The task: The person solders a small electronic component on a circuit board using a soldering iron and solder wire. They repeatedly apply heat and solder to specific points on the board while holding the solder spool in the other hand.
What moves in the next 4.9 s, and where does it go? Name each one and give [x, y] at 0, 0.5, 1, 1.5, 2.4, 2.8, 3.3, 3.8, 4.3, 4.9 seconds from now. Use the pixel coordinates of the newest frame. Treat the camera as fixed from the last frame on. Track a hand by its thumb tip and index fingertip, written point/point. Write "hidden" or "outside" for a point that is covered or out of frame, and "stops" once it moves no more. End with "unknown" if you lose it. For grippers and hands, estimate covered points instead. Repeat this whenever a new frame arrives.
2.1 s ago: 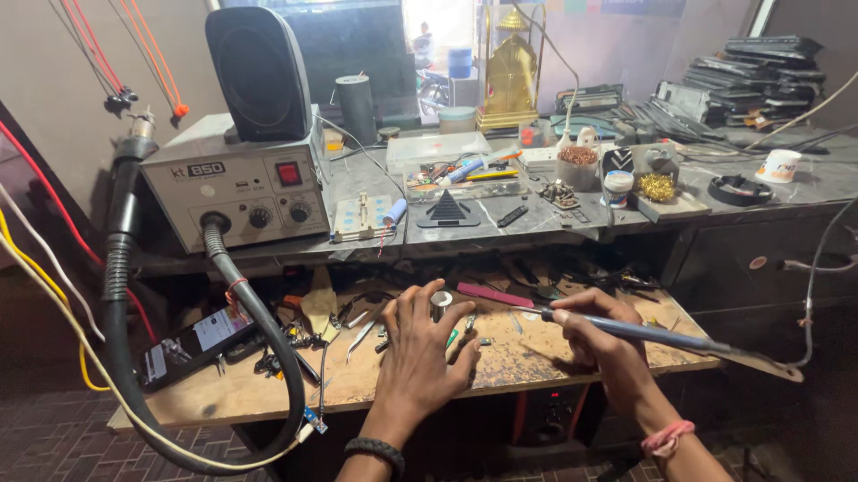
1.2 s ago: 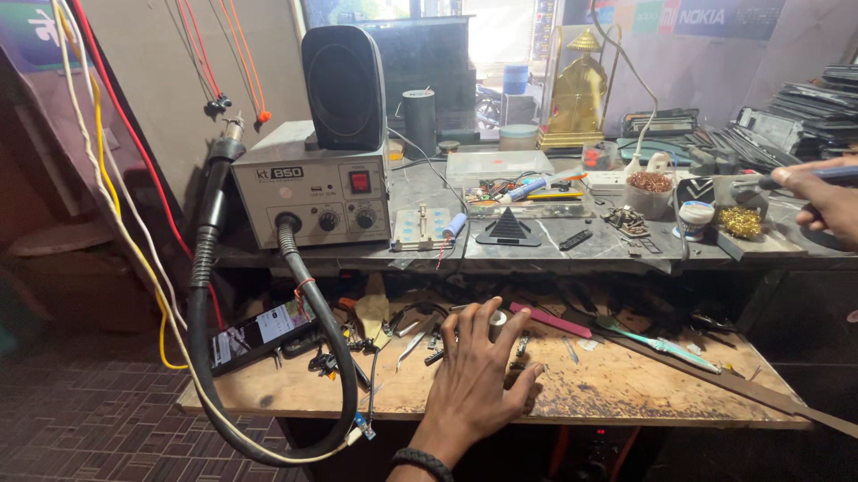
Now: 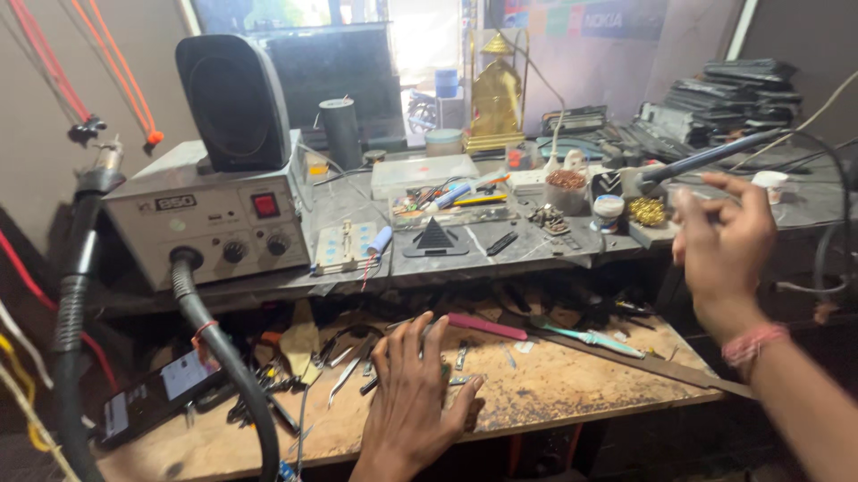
teal and white toothbrush: [594, 340] [594, 340] [562, 335] [552, 348] [522, 379] [505, 414] [492, 400] [490, 389] [488, 393] [486, 398]
left hand: [479, 381]/[439, 318] [443, 349]/[418, 313] [438, 362]/[429, 356] [467, 381]/[459, 380] [462, 381]/[460, 366] [471, 382]/[465, 374] stops
right hand: [680, 196]/[705, 185] [580, 329]/[581, 323] [567, 338]/[574, 324] [545, 357]/[545, 333] [535, 395]/[517, 360] [503, 414]/[495, 387] [494, 414]/[492, 390] [491, 401]/[493, 383] [493, 411]/[493, 395] [489, 423]/[491, 404]

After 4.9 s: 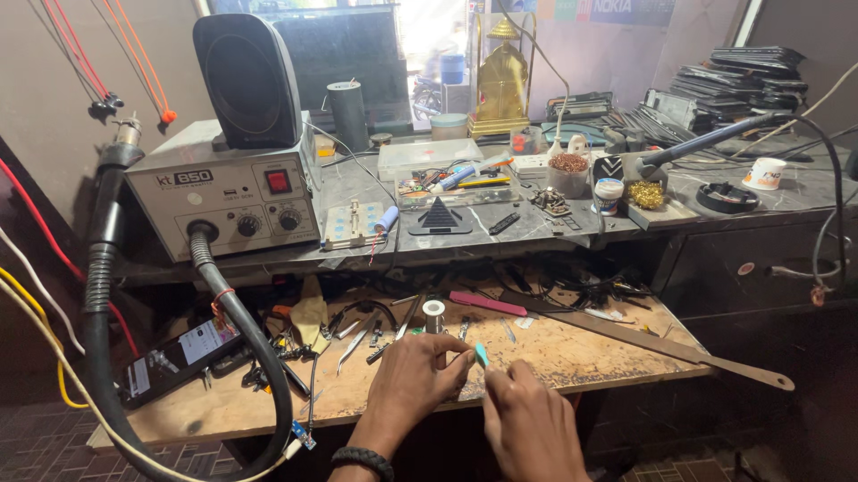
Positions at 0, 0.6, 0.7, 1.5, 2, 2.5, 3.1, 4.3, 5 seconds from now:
teal and white toothbrush: [487, 366] [486, 373] [489, 364] [494, 386] [584, 334] [597, 341] stops
small thin metal blade: [509, 332] [509, 332] [509, 332] [509, 332] [509, 332] [508, 350] [509, 369] hidden hidden
right hand: [489, 394]/[491, 377] [491, 402]/[494, 388] [489, 389]/[493, 378] [509, 386]/[515, 371] [565, 355]/[554, 327] [531, 375]/[509, 329] [522, 409]/[516, 390] [506, 303]/[507, 287] [524, 296]/[511, 281]

